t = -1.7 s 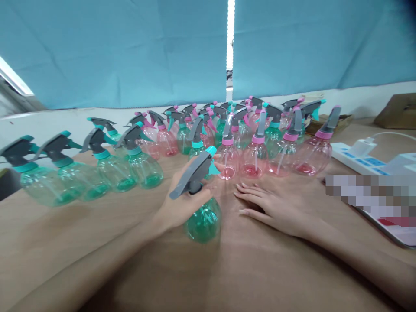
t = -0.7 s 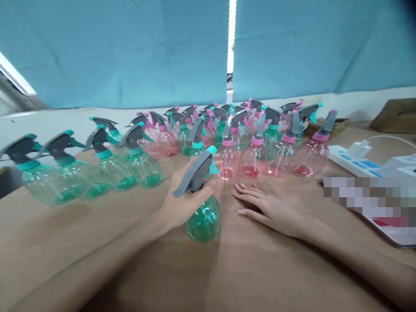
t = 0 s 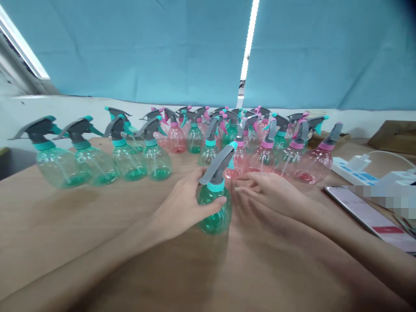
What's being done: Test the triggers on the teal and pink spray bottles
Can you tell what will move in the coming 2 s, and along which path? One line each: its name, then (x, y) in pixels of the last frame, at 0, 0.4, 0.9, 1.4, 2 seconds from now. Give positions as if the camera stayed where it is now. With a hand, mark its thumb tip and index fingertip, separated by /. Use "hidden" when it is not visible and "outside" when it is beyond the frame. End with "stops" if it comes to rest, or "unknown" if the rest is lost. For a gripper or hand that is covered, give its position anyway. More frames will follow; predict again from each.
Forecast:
teal spray bottle: (214, 198) (177, 179) (184, 162) (184, 156) (183, 156)
teal spray bottle: (209, 150) (209, 150) (209, 154) (209, 155) (210, 165)
left hand: (224, 196)/(221, 178) (182, 176)/(179, 168) (191, 157)/(188, 152) (189, 151)/(185, 148) (186, 150)/(181, 140)
right hand: (241, 188)/(237, 184) (213, 165)/(219, 150) (199, 155)/(213, 148) (200, 158)/(214, 148) (200, 169)/(215, 158)

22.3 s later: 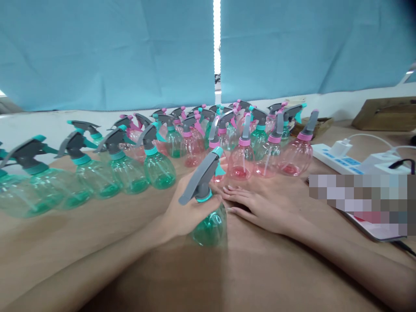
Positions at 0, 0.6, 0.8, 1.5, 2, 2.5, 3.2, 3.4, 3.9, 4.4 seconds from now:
teal spray bottle: (207, 208) (209, 206) (212, 202) (210, 204) (186, 173) (186, 164) (187, 158) (187, 157) (184, 158) (184, 158)
pink spray bottle: (214, 145) (214, 145) (214, 145) (214, 145) (214, 145) (214, 145) (214, 145) (214, 145) (214, 145) (210, 161)
left hand: (222, 195)/(224, 191) (223, 185)/(215, 163) (222, 176)/(209, 156) (213, 189)/(206, 174) (189, 165)/(180, 168) (190, 156)/(177, 164) (191, 151)/(180, 158) (191, 150)/(181, 157) (179, 172)/(177, 160) (182, 218)/(191, 213)
right hand: (230, 211)/(221, 198) (230, 212)/(220, 196) (230, 212)/(219, 197) (230, 211)/(220, 197) (230, 213)/(219, 198) (230, 213)/(219, 198) (230, 212)/(221, 198) (230, 212)/(221, 197) (232, 201)/(226, 194) (206, 160)/(224, 138)

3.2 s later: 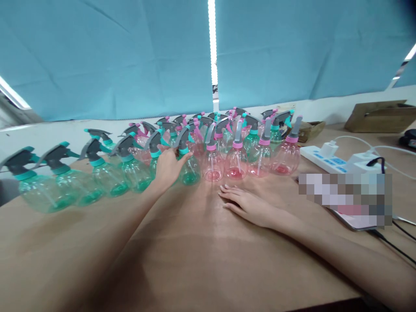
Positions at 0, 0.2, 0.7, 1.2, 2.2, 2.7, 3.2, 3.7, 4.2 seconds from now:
pink spray bottle: (212, 158) (212, 158) (212, 158) (208, 160) (200, 199) (170, 229) (172, 226) (190, 208) (191, 204)
left hand: (191, 153)/(181, 160) (190, 153)/(182, 159) (180, 172)/(178, 162) (182, 211)/(190, 206) (185, 205)/(183, 189) (196, 193)/(197, 173) (192, 195)/(199, 172) (204, 187)/(208, 183) (204, 186)/(206, 181)
right hand: (225, 207)/(217, 195) (225, 207)/(218, 195) (226, 197)/(222, 192) (204, 161)/(220, 142) (189, 213)/(210, 186) (158, 257)/(183, 208) (205, 232)/(202, 207) (225, 201)/(218, 196) (225, 204)/(220, 194)

